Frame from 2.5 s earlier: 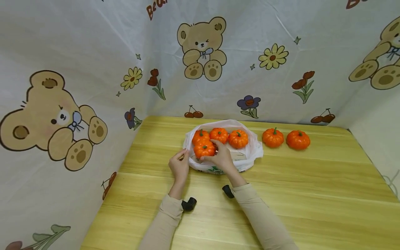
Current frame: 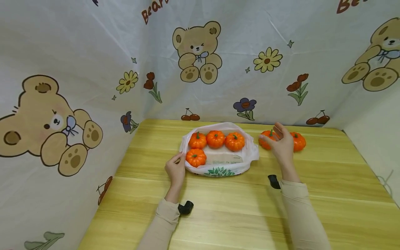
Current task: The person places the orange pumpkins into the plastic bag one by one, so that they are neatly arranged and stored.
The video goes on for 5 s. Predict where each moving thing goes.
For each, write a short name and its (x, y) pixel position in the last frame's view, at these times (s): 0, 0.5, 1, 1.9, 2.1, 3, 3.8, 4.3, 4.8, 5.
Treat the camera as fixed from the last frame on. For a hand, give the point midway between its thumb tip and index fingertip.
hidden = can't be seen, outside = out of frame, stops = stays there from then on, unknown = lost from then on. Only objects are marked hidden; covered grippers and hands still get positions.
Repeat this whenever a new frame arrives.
small orange pumpkin: (267, 140) (267, 140) (267, 140) (270, 140) (270, 140) (270, 138) (266, 135) (246, 135) (228, 143) (222, 147)
right hand: (271, 129) (280, 129) (278, 132) (276, 138) (277, 138) (278, 137) (273, 133) (253, 133) (232, 142) (226, 145)

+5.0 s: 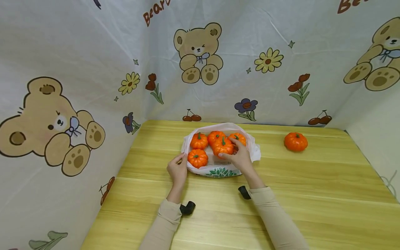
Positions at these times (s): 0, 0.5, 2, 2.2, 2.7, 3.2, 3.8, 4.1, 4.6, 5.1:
small orange pumpkin: (223, 147) (219, 153) (216, 155) stops
right hand: (228, 146) (223, 151) (223, 152) (227, 150) (253, 136) (292, 123) (308, 128) (307, 132) (305, 137) (305, 139)

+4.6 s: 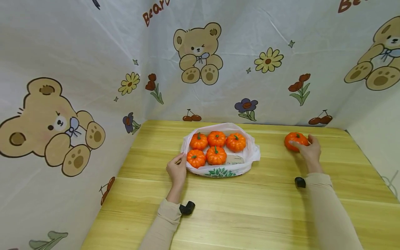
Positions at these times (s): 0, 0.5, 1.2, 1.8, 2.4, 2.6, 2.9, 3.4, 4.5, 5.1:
small orange pumpkin: (296, 142) (296, 142) (296, 141) (289, 135) (268, 133) (260, 135) (250, 138) (239, 144) (236, 152) (236, 154)
right hand: (305, 137) (305, 139) (305, 138) (297, 133) (276, 131) (267, 133) (257, 137) (246, 143) (242, 151) unknown

